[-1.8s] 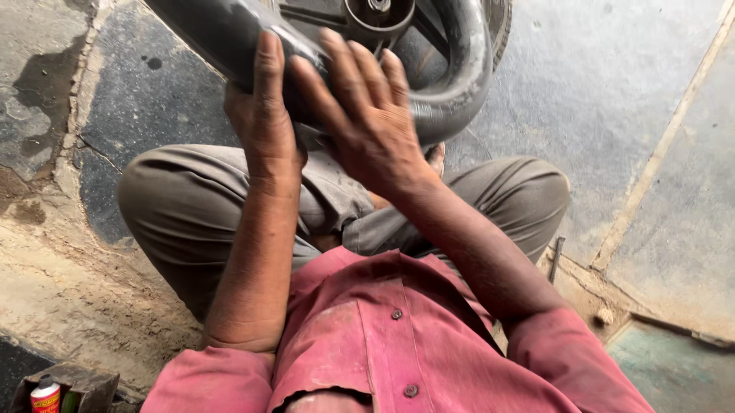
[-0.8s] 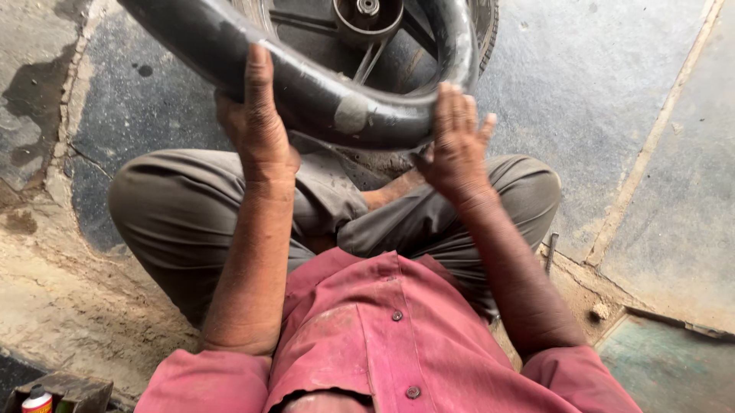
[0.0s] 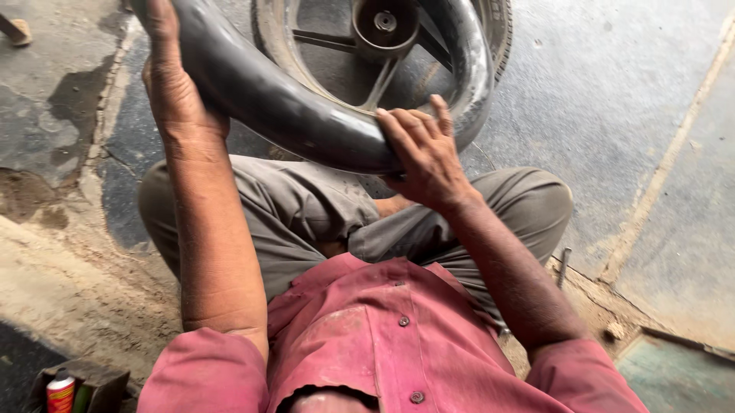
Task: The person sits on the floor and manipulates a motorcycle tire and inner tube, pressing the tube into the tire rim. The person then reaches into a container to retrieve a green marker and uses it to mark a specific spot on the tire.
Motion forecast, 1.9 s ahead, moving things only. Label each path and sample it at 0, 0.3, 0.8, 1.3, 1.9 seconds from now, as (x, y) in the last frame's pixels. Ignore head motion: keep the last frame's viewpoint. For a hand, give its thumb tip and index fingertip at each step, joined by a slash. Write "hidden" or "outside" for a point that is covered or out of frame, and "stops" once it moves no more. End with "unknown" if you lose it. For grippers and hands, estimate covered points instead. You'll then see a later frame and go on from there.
black rubber inner tube: (327, 132) (339, 118) (343, 122) (349, 127) (384, 123)
left hand: (160, 21)/(175, 10) (255, 71)/(232, 54) (272, 92)/(253, 76) (227, 74)/(218, 57) (246, 69)/(216, 51)
right hand: (388, 170)/(384, 111) (432, 129)/(481, 90) (442, 103)/(423, 112) (472, 101)/(456, 86) (519, 107)/(554, 44)

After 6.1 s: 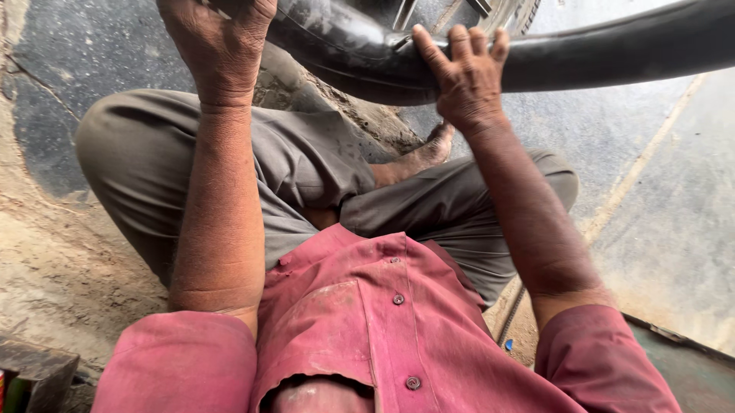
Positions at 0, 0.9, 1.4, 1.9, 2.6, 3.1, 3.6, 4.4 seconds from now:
black rubber inner tube: (385, 67) (396, 74) (360, 67) (362, 75) (394, 73) (391, 76) (385, 77) (420, 76)
right hand: (442, 72)/(417, 31) (415, 105)/(421, 37) (380, 104)/(373, 38) (377, 101)/(373, 41) (453, 81)/(439, 42) (423, 110)/(428, 48) (400, 115)/(402, 51) (336, 116)/(339, 47)

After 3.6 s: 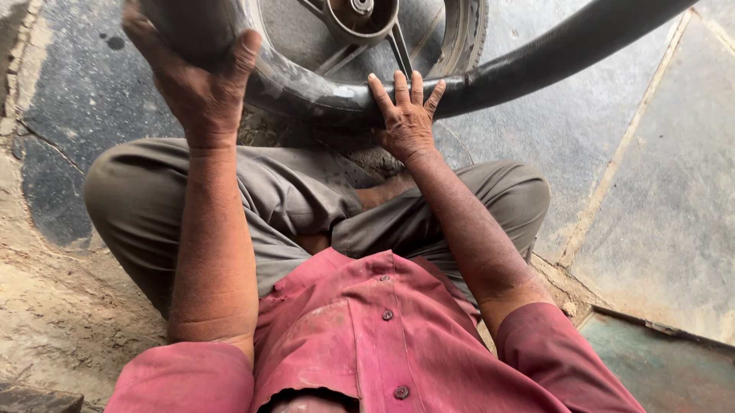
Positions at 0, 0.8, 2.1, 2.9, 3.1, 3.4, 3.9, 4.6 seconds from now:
black rubber inner tube: (356, 103) (387, 100) (386, 102) (344, 102) (349, 106) (348, 109) (375, 100) (333, 108)
left hand: (253, 51)/(151, 5) (253, 47)/(161, 2) (248, 52)/outside (270, 57)/outside (277, 65)/outside (283, 63)/(185, 0) (291, 62)/outside (262, 59)/outside
right hand: (376, 136)/(372, 78) (315, 142)/(311, 80) (324, 135)/(324, 71) (361, 129)/(356, 71) (378, 126)/(369, 74) (383, 124)/(376, 72) (287, 130)/(305, 40) (352, 137)/(355, 76)

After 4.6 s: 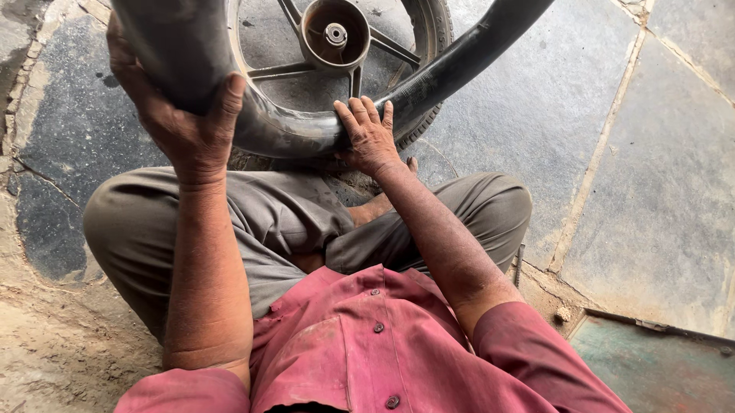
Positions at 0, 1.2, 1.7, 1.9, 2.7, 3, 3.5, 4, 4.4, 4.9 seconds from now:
black rubber inner tube: (316, 133) (313, 132) (311, 134) (310, 136) (324, 123) (323, 121) (326, 110) (338, 125) (345, 131) (362, 106)
left hand: (244, 94)/(125, 36) (235, 94)/(135, 47) (236, 83)/(152, 60) (236, 83)/(161, 60) (228, 89)/(161, 41) (224, 93)/(147, 32) (202, 89)/(115, 22) (218, 96)/(153, 36) (210, 85)/(150, 39) (201, 74)/(131, 43)
right hand: (338, 159)/(337, 102) (342, 162)/(335, 103) (342, 162)/(336, 102) (347, 157)/(339, 101) (442, 87)/(457, 87) (448, 83)/(455, 80) (469, 81)/(461, 76) (470, 76)/(475, 72) (526, 56)/(548, 46) (564, 34)/(621, 14)

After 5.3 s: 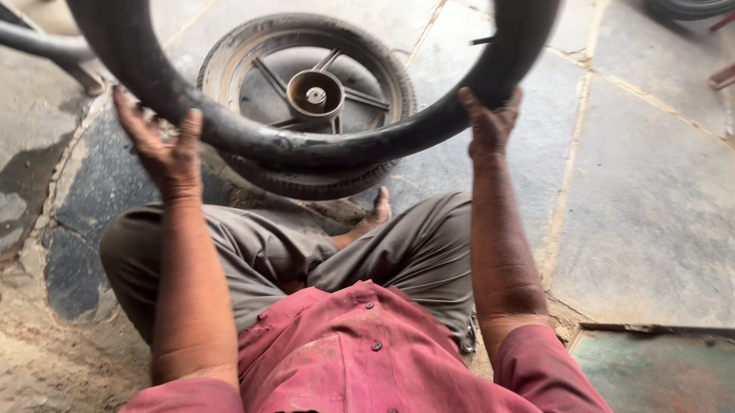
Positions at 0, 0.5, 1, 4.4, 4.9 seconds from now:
black rubber inner tube: (327, 151) (324, 139) (332, 146) (321, 126) (329, 141)
left hand: (195, 118)/(111, 97) (162, 31)/outside (198, 29)/outside (191, 85)/(126, 68) unknown
right hand: (462, 90)/(499, 74) (462, 94)/(499, 77) (465, 88)/(500, 66) (262, 161)/(254, 112) (341, 158)/(334, 128)

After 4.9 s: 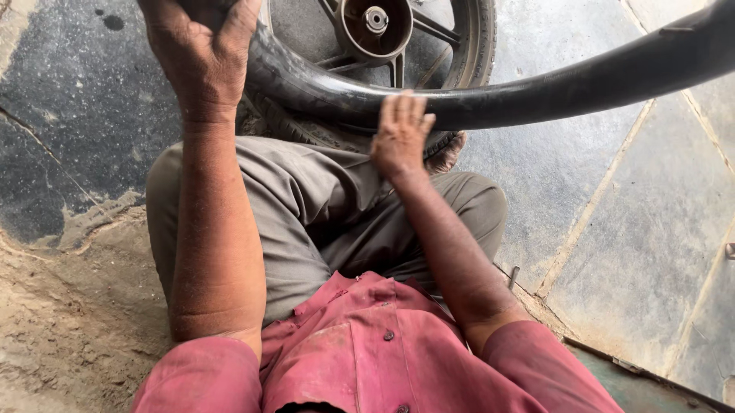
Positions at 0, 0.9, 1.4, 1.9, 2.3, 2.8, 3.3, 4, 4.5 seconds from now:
black rubber inner tube: (385, 108) (411, 105) (413, 106) (399, 107) (407, 107) (400, 108) (393, 93) (394, 100) (396, 88)
right hand: (392, 133)/(396, 95) (379, 112)/(372, 103) (375, 149)/(367, 115) (399, 136)/(408, 103) (362, 140)/(363, 105) (528, 118)/(541, 122) (557, 95)/(546, 82) (525, 90)/(532, 80) (529, 91)/(552, 91)

